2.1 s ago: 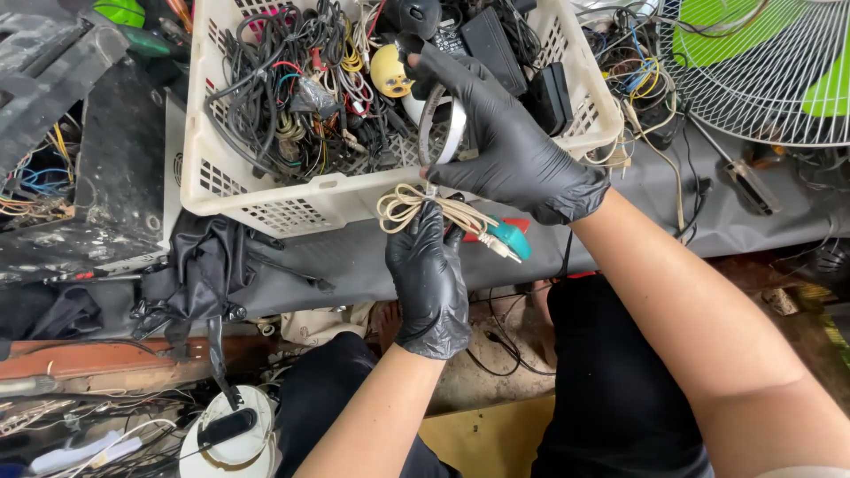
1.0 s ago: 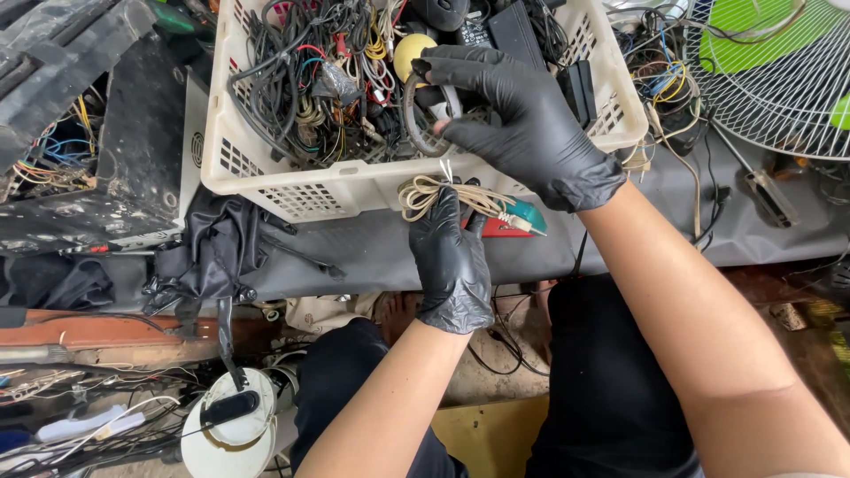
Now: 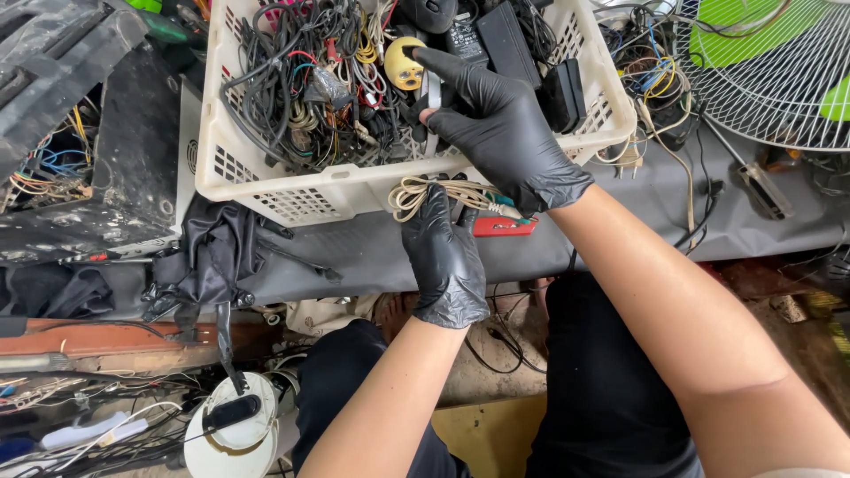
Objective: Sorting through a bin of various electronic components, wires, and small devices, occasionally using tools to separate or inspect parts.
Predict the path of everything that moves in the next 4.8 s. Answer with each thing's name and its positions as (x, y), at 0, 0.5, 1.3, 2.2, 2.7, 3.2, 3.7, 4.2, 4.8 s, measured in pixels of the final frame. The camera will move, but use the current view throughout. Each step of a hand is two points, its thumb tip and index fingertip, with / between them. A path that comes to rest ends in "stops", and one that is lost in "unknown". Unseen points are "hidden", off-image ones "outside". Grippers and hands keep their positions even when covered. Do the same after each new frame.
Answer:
white tape roll: (432, 101) (426, 111) (426, 99) (431, 114) (425, 122) stops
red utility knife: (497, 226) (497, 226) (497, 226) (497, 226) (497, 226) (465, 222) (592, 206) (540, 185) (509, 193)
left hand: (437, 195)/(431, 184) (439, 195)/(433, 182) (436, 201)/(432, 189) (439, 201)/(431, 187) (434, 190)/(415, 180) (431, 191)/(412, 183) (431, 198)/(425, 186) (429, 202)/(421, 188) (431, 200)/(417, 187)
right hand: (430, 122)/(416, 56) (426, 137)/(406, 105) (426, 135)/(416, 101) (442, 146)/(416, 113) (546, 129)/(554, 161) (481, 248)/(497, 218) (619, 217)/(625, 214) (577, 202)/(564, 187) (555, 213)/(533, 177)

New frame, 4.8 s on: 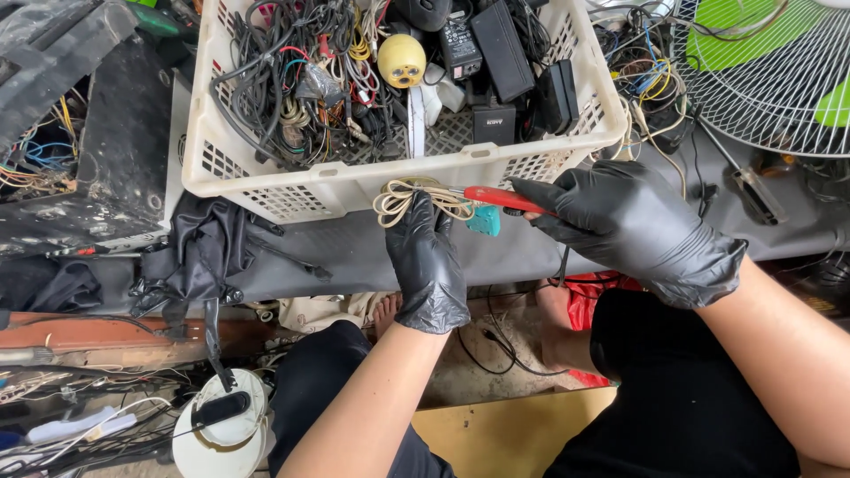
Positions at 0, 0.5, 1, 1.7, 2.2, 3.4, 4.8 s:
beige cable bundle with teal device: (437, 204) (440, 207) (452, 214) (508, 184) (526, 178) (518, 157) (551, 159)
red utility knife: (499, 198) (492, 195) (521, 206) hidden hidden (506, 213) (506, 213)
left hand: (423, 202)/(409, 189) (428, 199)/(408, 186) (455, 210)/(423, 193) (521, 179)/(486, 148) (525, 155)/(514, 141) (535, 153)/(515, 135) (560, 147)/(535, 109)
right hand: (547, 219)/(525, 182) (540, 218)/(516, 181) (554, 210)/(529, 176) (536, 196)/(522, 210) (563, 161)/(543, 200) (573, 172)/(559, 184) (585, 148)/(571, 171)

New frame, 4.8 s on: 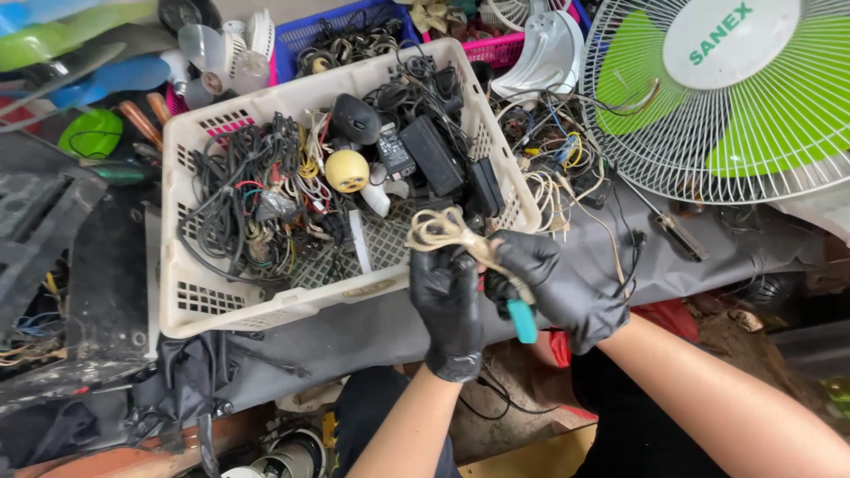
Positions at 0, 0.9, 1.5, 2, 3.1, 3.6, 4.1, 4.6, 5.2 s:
beige cable bundle with teal device: (475, 250) (388, 105) (441, 119) (465, 115) stops
cream coiled cord with plug: (547, 200) (547, 200) (547, 200) (547, 200) (596, 113) (566, 152) stops
left hand: (470, 259)/(445, 230) (528, 297)/(520, 290) (535, 295)/(521, 298) (538, 293)/(531, 276) (552, 282)/(552, 267) (539, 302)/(535, 284) (535, 290)/(541, 276) (554, 273)/(558, 251) (545, 274)/(542, 256)
right hand: (494, 249)/(487, 269) (364, 73)/(370, 66) (468, 94)/(460, 64) (533, 144)/(534, 144) (638, 88)/(638, 71) (556, 153)/(538, 149) (549, 198)/(546, 208) (527, 217)/(532, 221) (585, 104)/(580, 105)

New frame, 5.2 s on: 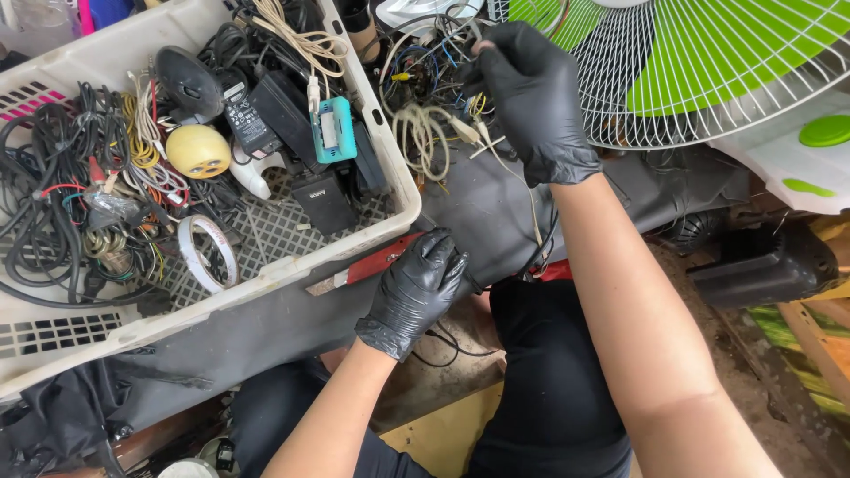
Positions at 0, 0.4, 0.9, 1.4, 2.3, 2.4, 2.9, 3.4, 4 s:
thin white cable: (475, 35) (495, 34) outside (376, 216) (411, 195) (407, 197) (320, 202) (218, 213) (208, 237)
left hand: (458, 263)/(454, 242) (460, 261)/(457, 252) (464, 257)/(460, 243) (376, 292)/(367, 259) (401, 280)/(405, 285) (400, 276)/(402, 291) (315, 233)/(323, 249) (203, 255)/(161, 243) (188, 260)/(164, 250)
right hand: (482, 51)/(475, 52) (504, 53)/(499, 62) (599, 0)/outside (408, 248)/(401, 246) (436, 104)/(424, 114) (427, 106)/(418, 115) (341, 191)/(324, 182) (294, 189)/(281, 186) (238, 207)/(228, 211)

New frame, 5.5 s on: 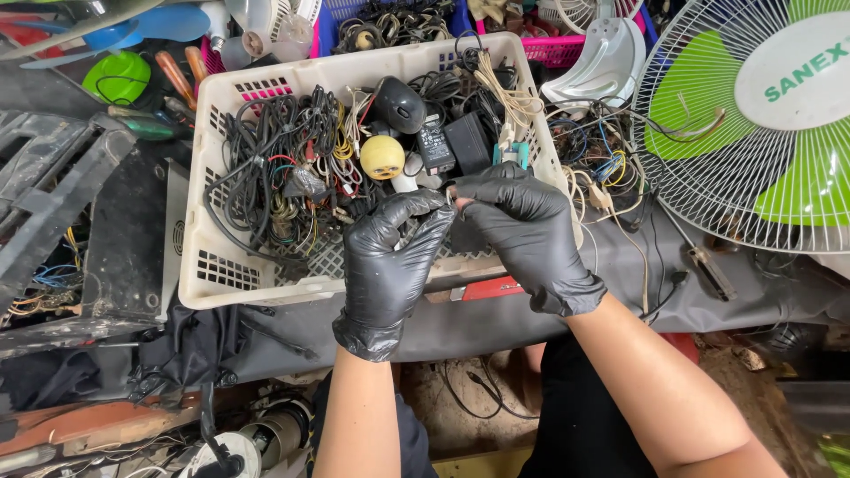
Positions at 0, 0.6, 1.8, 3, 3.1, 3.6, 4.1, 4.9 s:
thin white cable: (449, 199) (440, 188) (432, 209) (442, 219) (442, 221) (446, 229) (453, 203) (441, 207)
left hand: (455, 216)/(444, 208) (442, 215)/(429, 193) (445, 217)/(435, 206) (446, 223)/(436, 202) (427, 216)/(451, 196) (451, 215)/(434, 199) (467, 217)/(454, 196) (443, 215)/(435, 200)
right hand: (455, 200)/(458, 196) (452, 196)/(456, 181) (456, 223)/(451, 200) (459, 235)/(455, 229) (466, 233)/(460, 227) (460, 236)/(452, 230) (461, 223)/(459, 218) (457, 223)/(450, 220)

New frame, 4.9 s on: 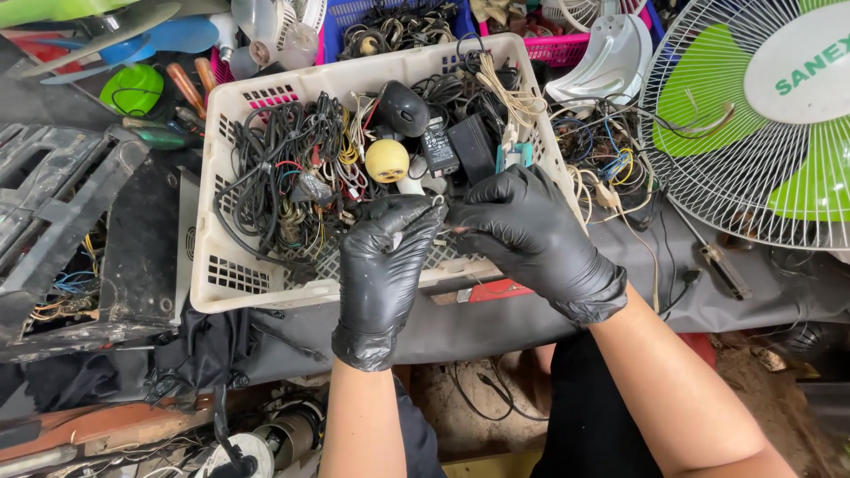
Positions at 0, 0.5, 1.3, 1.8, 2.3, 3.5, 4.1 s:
thin white cable: (441, 208) (457, 221) (454, 236) (452, 205) (462, 203) (486, 163) (457, 198)
left hand: (444, 216)/(435, 201) (443, 222)/(444, 207) (448, 237)/(458, 222) (460, 228)/(456, 208) (462, 224)/(458, 205) (432, 210)/(420, 192) (455, 215)/(452, 195)
right hand: (457, 224)/(449, 220) (460, 231)/(461, 215) (472, 218)/(466, 206) (471, 205)/(468, 180) (474, 203)/(474, 199) (571, 123)/(572, 131) (473, 202)/(465, 187)

